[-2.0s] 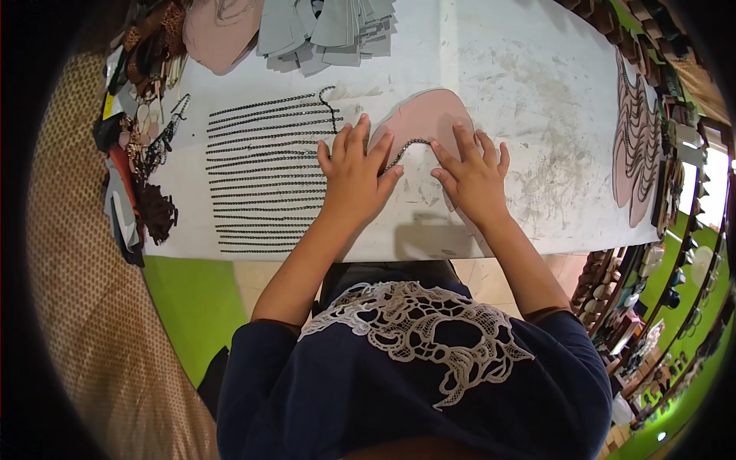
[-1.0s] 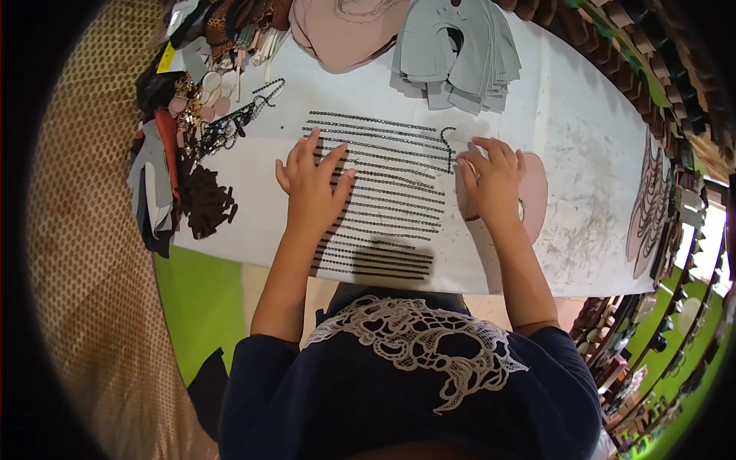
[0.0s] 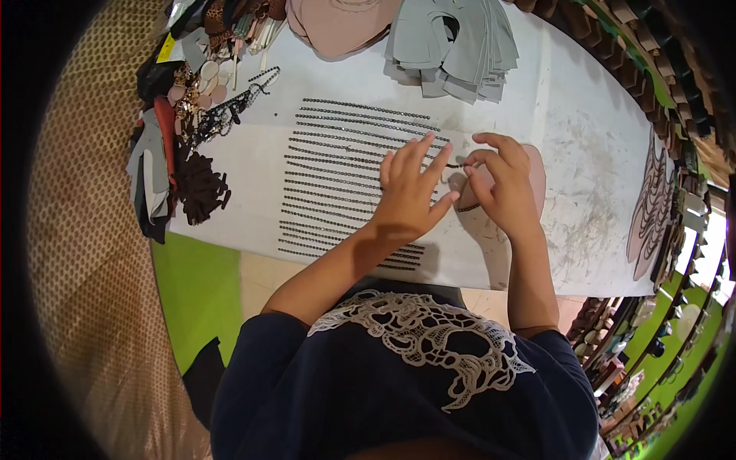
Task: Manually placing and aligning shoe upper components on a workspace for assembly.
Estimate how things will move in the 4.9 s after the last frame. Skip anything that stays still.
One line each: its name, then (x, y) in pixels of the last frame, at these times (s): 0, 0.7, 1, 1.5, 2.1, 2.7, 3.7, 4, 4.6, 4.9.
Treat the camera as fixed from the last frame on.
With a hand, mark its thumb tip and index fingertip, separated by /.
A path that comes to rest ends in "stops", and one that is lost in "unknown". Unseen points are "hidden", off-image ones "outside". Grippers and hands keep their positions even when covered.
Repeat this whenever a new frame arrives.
short black beaded strip: (455, 166) (518, 199) (526, 205) (520, 210) (522, 206) (518, 205) (514, 198) (515, 197) (518, 204) (516, 208)
left hand: (452, 196)/(450, 157) (490, 198)/(489, 192) (502, 191)/(506, 186) (500, 191)/(507, 191) (494, 194)/(506, 182) (495, 188)/(508, 185) (491, 192)/(501, 188) (495, 196)/(504, 193) (498, 196)/(504, 194) (500, 201)/(507, 197)
right hand: (473, 171)/(473, 162) (539, 212)/(542, 205) (542, 223)/(546, 218) (532, 230)/(534, 227) (530, 233)/(532, 230) (529, 219)/(530, 211) (513, 197)/(516, 196) (513, 198)/(514, 195) (521, 216)/(524, 212) (519, 219)/(521, 216)

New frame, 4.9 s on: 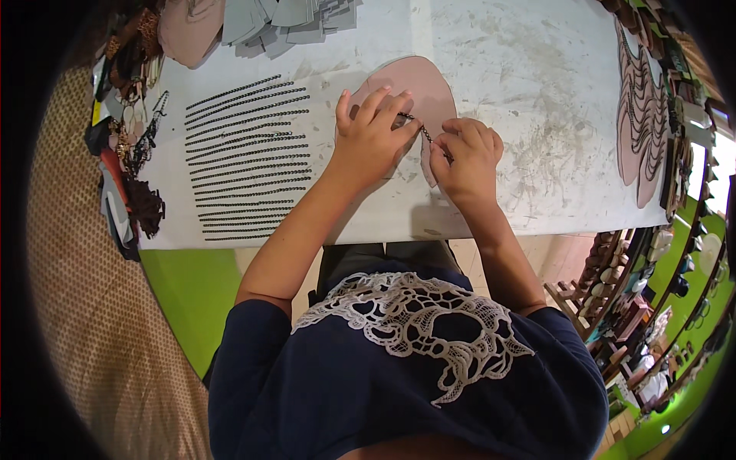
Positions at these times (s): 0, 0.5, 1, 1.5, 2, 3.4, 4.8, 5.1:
left hand: (407, 134)/(414, 127) (406, 136)/(413, 127) (407, 139)/(415, 129) (402, 142)/(419, 128) (409, 150)/(418, 143) (407, 164)/(420, 155) (397, 171)/(420, 152) (398, 173)/(424, 151)
right hand: (439, 149)/(440, 144) (433, 150)/(435, 148) (434, 150)/(436, 148) (431, 150)/(434, 149) (435, 159)/(433, 147) (432, 169)/(434, 161) (432, 203)/(434, 178) (441, 180)/(440, 158)

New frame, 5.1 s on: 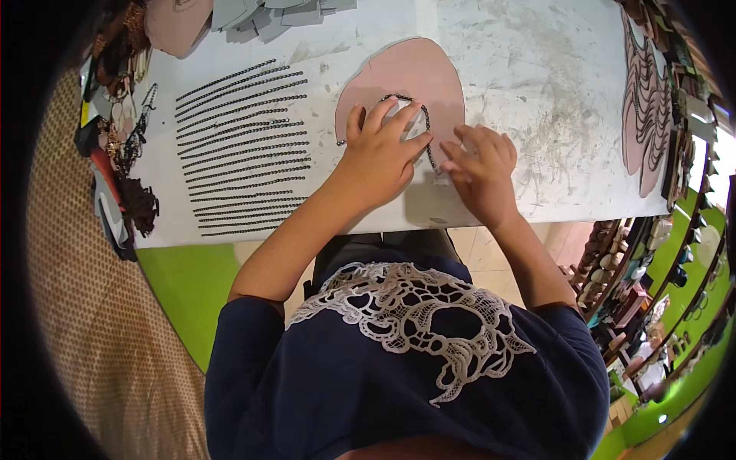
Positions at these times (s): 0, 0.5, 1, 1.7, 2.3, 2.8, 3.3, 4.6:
black beaded strip: (382, 100) (382, 100) (382, 100) (382, 100) (382, 100) (371, 113) stops
right hand: (447, 167)/(446, 144) (425, 137)/(428, 111) (429, 148)/(429, 120) (429, 159)/(428, 136) (435, 186)/(429, 162) (381, 142)/(392, 93) (391, 131)/(397, 86) (428, 133)/(440, 87)

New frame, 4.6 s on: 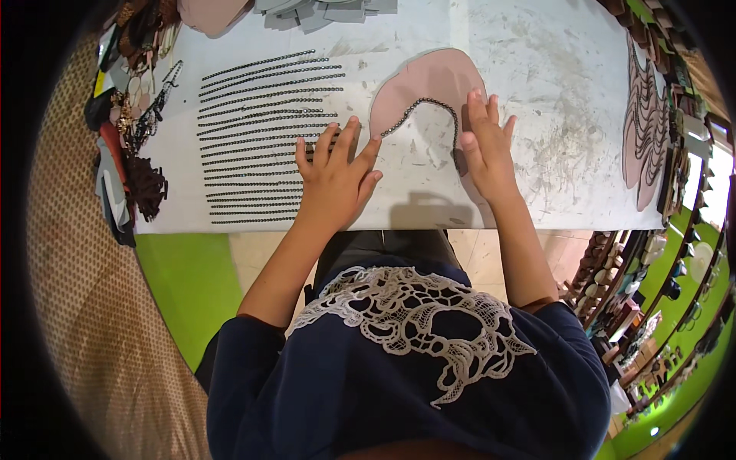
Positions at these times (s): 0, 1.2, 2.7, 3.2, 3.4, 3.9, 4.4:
pink U-shaped shoe upper: (435, 75) (449, 83) (484, 87) (484, 80) (491, 77) stops
short black beaded strip: (455, 133) hidden (448, 28) (465, 33) stops
black beaded strip: (407, 113) (395, 118) (493, 49) (513, 52) stops
left hand: (374, 175)/(378, 139) (363, 172)/(358, 144) (423, 56)/(409, 38) (392, 112)/(376, 90) (338, 123)/(318, 100) (275, 150)/(252, 124) (213, 129)/(196, 111)
right hand: (454, 136)/(467, 95) (407, 98)/(397, 92) (510, 63)/(515, 43) (466, 90)/(465, 60) (398, 112)/(390, 84) (325, 144)/(323, 103) (342, 114)/(343, 80)

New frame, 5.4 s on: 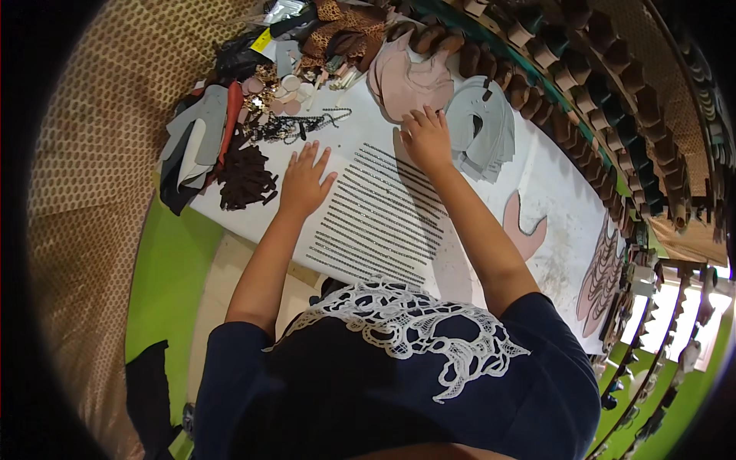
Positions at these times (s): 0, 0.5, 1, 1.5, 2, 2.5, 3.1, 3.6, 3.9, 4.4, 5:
pink U-shaped shoe upper: (412, 97) (410, 91) (402, 83) (422, 58) (426, 111) (483, 219) (512, 260) (487, 244) stops
black beaded strip: (394, 158) (394, 158) (394, 158) (394, 158) (394, 158) (394, 158) (394, 158) (394, 158) (394, 158) (403, 161) (409, 163)
left hand: (332, 173)/(326, 149) (374, 148)/(374, 134) (397, 121)/(394, 98) (401, 102)/(394, 89) (388, 111)/(385, 80) (434, 186)/(432, 175) (463, 249)/(458, 242) (436, 246)/(433, 229) (420, 246)/(415, 227) (352, 144)/(354, 136) (362, 140)/(362, 137)
right hand: (403, 134)/(404, 116) (397, 119)/(397, 116) (413, 101)/(415, 89) (443, 65)/(444, 60) (472, 120)/(472, 110) (505, 198)/(506, 194) (519, 256)/(517, 256) (492, 228)/(489, 219) (468, 228)/(464, 222) (440, 181)/(438, 177) (449, 183)/(450, 180)

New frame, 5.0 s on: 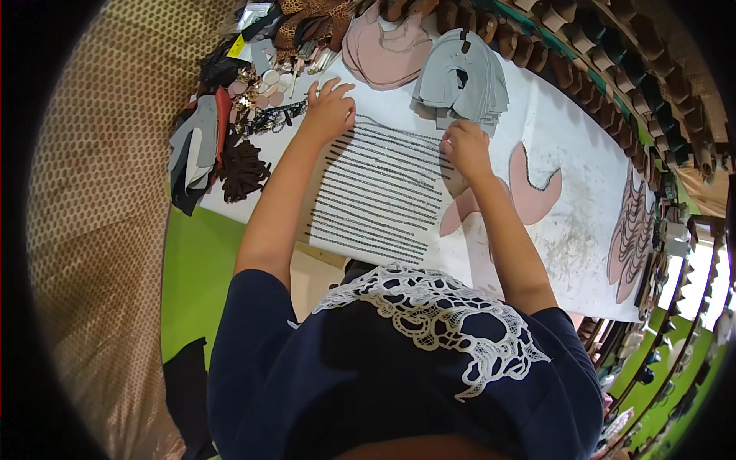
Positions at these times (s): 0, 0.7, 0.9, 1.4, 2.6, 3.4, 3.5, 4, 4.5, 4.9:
black beaded strip: (398, 129) (475, 199) (474, 203) (472, 206) (473, 216) stops
left hand: (349, 114)/(349, 112) (426, 214)/(424, 213) (429, 229)/(427, 227) (430, 234)/(430, 233) (434, 236)/(434, 236) (430, 246)/(436, 237) (428, 249)/(437, 238) (432, 249)/(440, 234) (441, 251)/(443, 234) (444, 250)/(443, 233)
right hand: (447, 144)/(448, 141) (516, 186)/(516, 180) (511, 184)/(511, 178) (485, 202)/(482, 195) (454, 230)/(451, 224) (452, 232)/(451, 226) (453, 232)/(451, 226) (453, 232)/(451, 228) (456, 229)/(456, 223) (459, 228)/(457, 223)

